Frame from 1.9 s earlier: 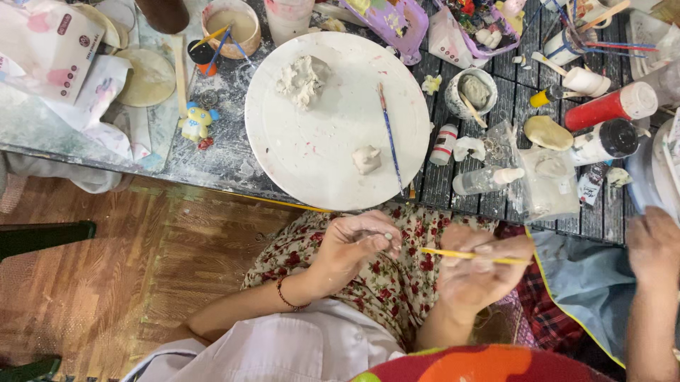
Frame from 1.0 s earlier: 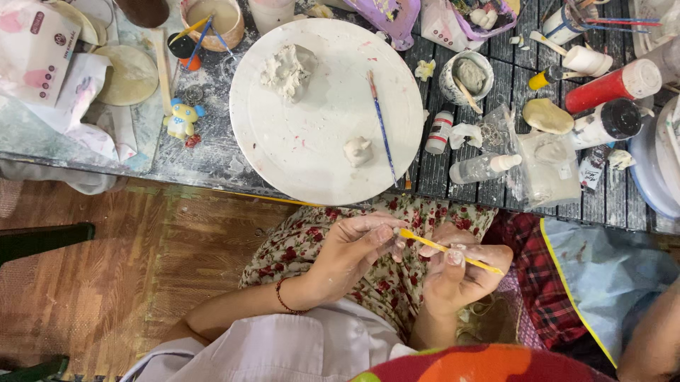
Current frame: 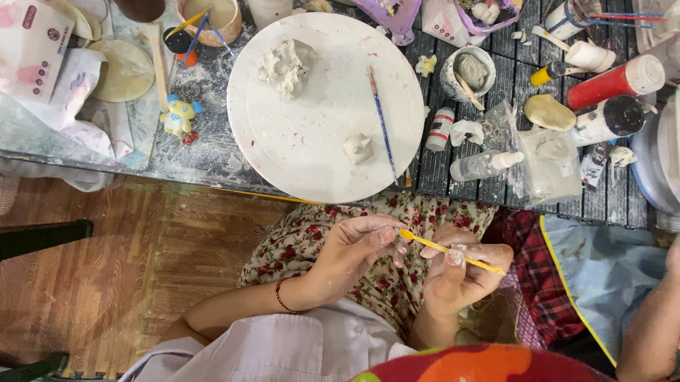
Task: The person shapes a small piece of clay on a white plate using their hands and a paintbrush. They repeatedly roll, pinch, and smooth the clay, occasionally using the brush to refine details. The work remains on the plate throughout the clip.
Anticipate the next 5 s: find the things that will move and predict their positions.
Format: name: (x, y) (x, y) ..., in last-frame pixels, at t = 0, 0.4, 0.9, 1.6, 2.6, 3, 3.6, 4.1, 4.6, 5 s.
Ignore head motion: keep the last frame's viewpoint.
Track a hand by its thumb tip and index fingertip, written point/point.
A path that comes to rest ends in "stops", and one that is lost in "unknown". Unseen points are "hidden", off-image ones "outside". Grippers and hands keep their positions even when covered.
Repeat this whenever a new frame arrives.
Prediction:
yellow sculpting tool: (452, 253) (454, 256) (454, 260) (453, 262) (469, 266) (459, 263) stops
left hand: (385, 235)/(403, 230) (386, 237)/(405, 235) (389, 239)/(405, 232) (387, 232)/(407, 229) (397, 238)/(416, 234) (398, 240)/(419, 238) (400, 237)/(421, 234) (400, 241)/(420, 240) (402, 239)/(424, 235) (401, 240)/(418, 235)
right hand: (454, 253)/(472, 252) (459, 255)/(477, 255) (458, 262)/(480, 259) (461, 262)/(479, 261) (473, 265)/(494, 266) (458, 265)/(477, 264) (620, 230)/(621, 218) (615, 231)/(615, 219) (607, 232)/(606, 214) (602, 231)/(615, 215)

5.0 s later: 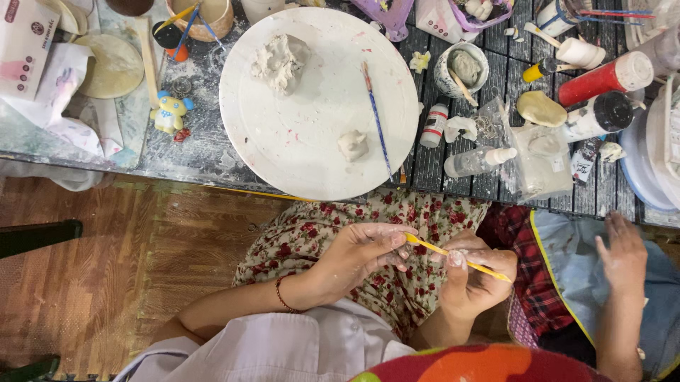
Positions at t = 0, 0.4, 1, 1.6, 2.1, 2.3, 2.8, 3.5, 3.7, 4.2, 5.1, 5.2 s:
yellow sculpting tool: (458, 258) (432, 147) (370, 140) stops
small clay figure: (353, 145) (353, 145) (353, 145) (353, 145) (353, 145) (353, 145) (353, 145) (353, 145) (353, 145) (353, 145) (325, 152) (325, 152)
left hand: (396, 237)/(413, 231) (380, 225)/(393, 216) (348, 212)/(350, 194) (319, 190)/(318, 176) (323, 193)/(303, 160) (328, 193)/(301, 165) (308, 187)/(296, 162) (325, 194)/(313, 161) (324, 193)/(312, 160) (326, 181)/(312, 141) (328, 181)/(320, 150) (326, 179)/(317, 145)
right hand: (592, 226)/(605, 209) (539, 174)/(552, 150) (398, 157)/(403, 129) (380, 184)/(389, 156) (339, 197)/(348, 184) (342, 192)/(351, 186) (341, 186)/(351, 179) (341, 170)/(356, 167) (345, 175)/(359, 166) (348, 170)/(369, 162) (356, 173)/(363, 164) (352, 173)/(358, 166)

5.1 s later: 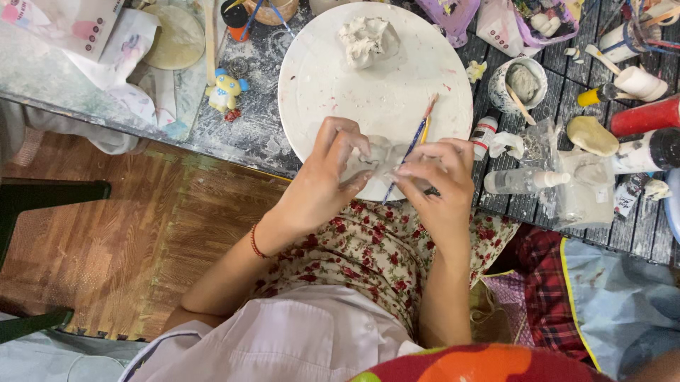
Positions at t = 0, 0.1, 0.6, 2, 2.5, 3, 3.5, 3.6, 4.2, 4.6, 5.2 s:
small clay figure: (375, 151) (375, 151) (374, 150) (392, 179) (463, 263) (465, 278) (460, 278) (461, 275) (458, 272) stops
left hand: (366, 179)/(365, 147) (364, 177)/(363, 142) (355, 180)/(376, 111) (378, 204)/(392, 132) (433, 292)/(456, 254) (422, 292)/(452, 259) (417, 291)/(445, 275) (418, 288)/(446, 268) (415, 286)/(444, 265) (414, 285)/(446, 260) (415, 285)/(446, 257)
right hand: (393, 175)/(404, 168) (390, 175)/(398, 168) (375, 172)/(383, 163) (388, 216)/(421, 189) (424, 280)/(449, 267) (422, 288)/(450, 282) (423, 297)/(449, 288) (426, 297)/(446, 288) stops

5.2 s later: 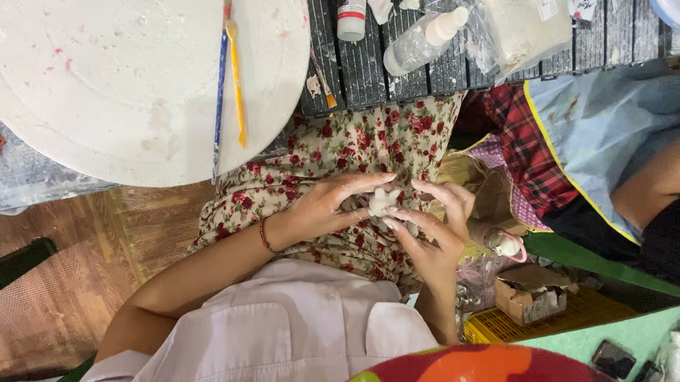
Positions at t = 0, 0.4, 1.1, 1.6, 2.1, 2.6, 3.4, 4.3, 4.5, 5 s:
small clay figure: (382, 203) (383, 201) (384, 204) (382, 202) (383, 200) (382, 199) (378, 185) (370, 155) (366, 155) (378, 153)
left hand: (372, 216)/(388, 176) (372, 214)/(386, 182) (372, 213)/(385, 178) (371, 213)/(386, 176) (371, 212)/(387, 171) (368, 212)/(382, 167) (365, 202)/(377, 156) (366, 173)/(368, 128) (372, 168)/(365, 128) (374, 167)/(363, 124)
right hand: (386, 222)/(397, 209) (389, 220)/(397, 211) (388, 213)/(422, 174) (387, 214)/(425, 165) (383, 207)/(421, 159) (394, 206)/(426, 160) (381, 197)/(424, 160) (391, 148)/(402, 134) (323, 131)/(308, 112) (295, 109)/(255, 91)

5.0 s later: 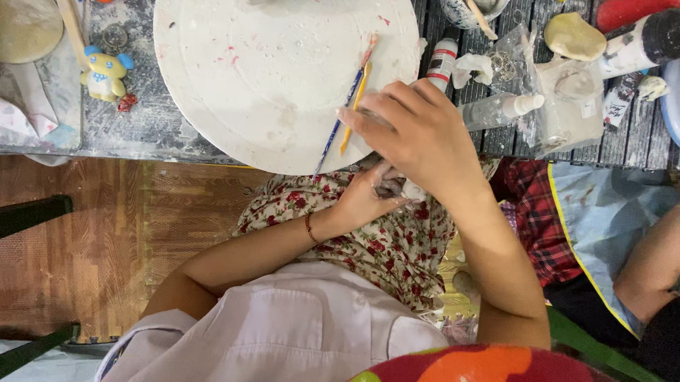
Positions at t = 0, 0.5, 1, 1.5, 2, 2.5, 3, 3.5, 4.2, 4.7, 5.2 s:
blue paintbrush: (346, 106) (346, 106) (346, 106) (346, 106) (346, 106) (346, 106) (338, 112) (306, 120) (271, 116) (505, 102) (485, 224)
small clay figure: (413, 190) (415, 189) (410, 189) (403, 189) (400, 177) (403, 182) (404, 190) (403, 191) (403, 193) (408, 190) (411, 203)
left hand: (405, 202)/(407, 162) (411, 207)/(422, 163) (404, 201)/(417, 178) (399, 202)/(409, 178) (399, 192)/(404, 167) (400, 197)/(408, 172) (401, 205)/(406, 178) (395, 205)/(398, 186) (398, 205)/(402, 186) (404, 205)/(413, 182) (405, 217)/(417, 194)
right hand: (372, 134)/(348, 111) (517, 69)/(512, 45) (583, 129)/(580, 141) (564, 90)/(567, 92) (395, 104)/(399, 88) (360, 93)/(340, 75) (352, 109)/(350, 100) (312, 143)/(306, 124) (288, 105)/(287, 99) (454, 101)/(473, 85) (490, 224)/(491, 220)

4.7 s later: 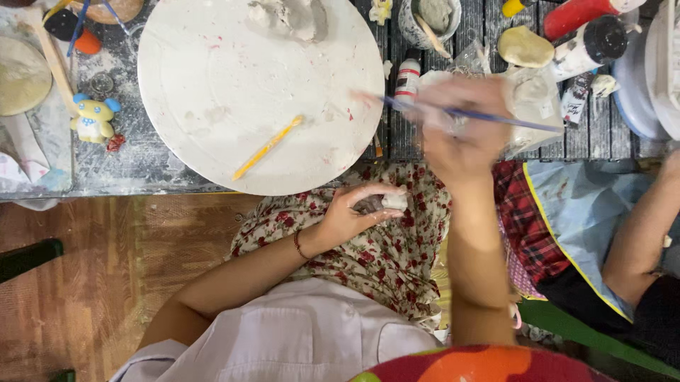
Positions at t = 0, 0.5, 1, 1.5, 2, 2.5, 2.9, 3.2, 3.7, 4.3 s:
blue paintbrush: (457, 111) (468, 227) (479, 231) (463, 245) (438, 287) (439, 286) (444, 279) (440, 276) (432, 286) (438, 282)
small clay figure: (394, 201) (398, 213) (398, 218) (397, 218) (395, 210) (395, 209) (394, 211) (394, 208) stops
left hand: (391, 216)/(397, 192) (394, 227)/(403, 203) (394, 233)/(401, 210) (392, 231)/(400, 208) (391, 226)/(397, 205) (390, 226)/(397, 205) (390, 226)/(398, 199) (388, 222)/(393, 189) stops
right hand: (420, 114)/(435, 99) (476, 225)/(476, 222) (489, 226)/(486, 227) (471, 252)/(468, 254) (436, 273)/(432, 278) (437, 281)/(439, 277) (440, 276)/(443, 271) (440, 277)/(436, 277) (424, 281)/(428, 283) (433, 279)/(437, 276)

